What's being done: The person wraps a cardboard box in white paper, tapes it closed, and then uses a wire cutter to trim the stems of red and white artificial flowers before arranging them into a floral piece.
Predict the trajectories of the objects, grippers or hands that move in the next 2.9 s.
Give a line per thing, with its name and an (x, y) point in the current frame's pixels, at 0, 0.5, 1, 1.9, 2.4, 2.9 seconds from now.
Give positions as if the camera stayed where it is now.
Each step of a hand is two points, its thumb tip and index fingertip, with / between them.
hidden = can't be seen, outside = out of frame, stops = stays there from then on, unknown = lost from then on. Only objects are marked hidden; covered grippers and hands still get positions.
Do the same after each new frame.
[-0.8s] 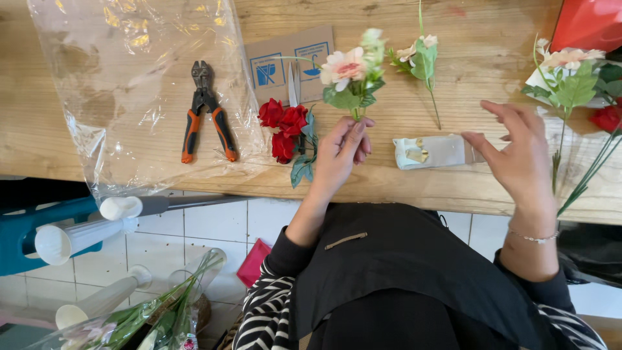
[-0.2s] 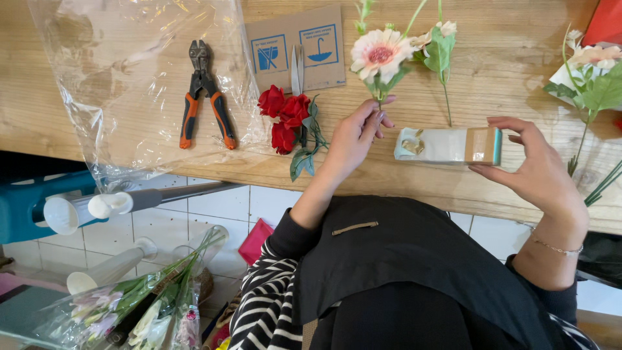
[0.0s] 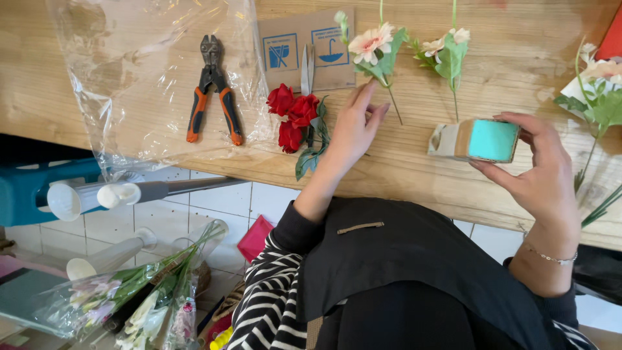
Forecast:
white-wrapped cardboard box with teal foam: (476, 140) (427, 142) (419, 140) (409, 169) stops
large red artificial rose: (303, 110) (303, 110) (304, 111) (428, 108) (391, 192) (361, 244)
left hand: (387, 106)/(381, 79) (367, 165)/(370, 162) (340, 158)/(339, 162) (390, 163)/(397, 159) (380, 216)/(384, 207) (384, 284)/(383, 274)
right hand: (476, 160)/(503, 118) (423, 160)/(445, 121) (413, 157)/(436, 120) (416, 146)/(417, 128) (376, 195)/(380, 179) (371, 253)/(370, 246)

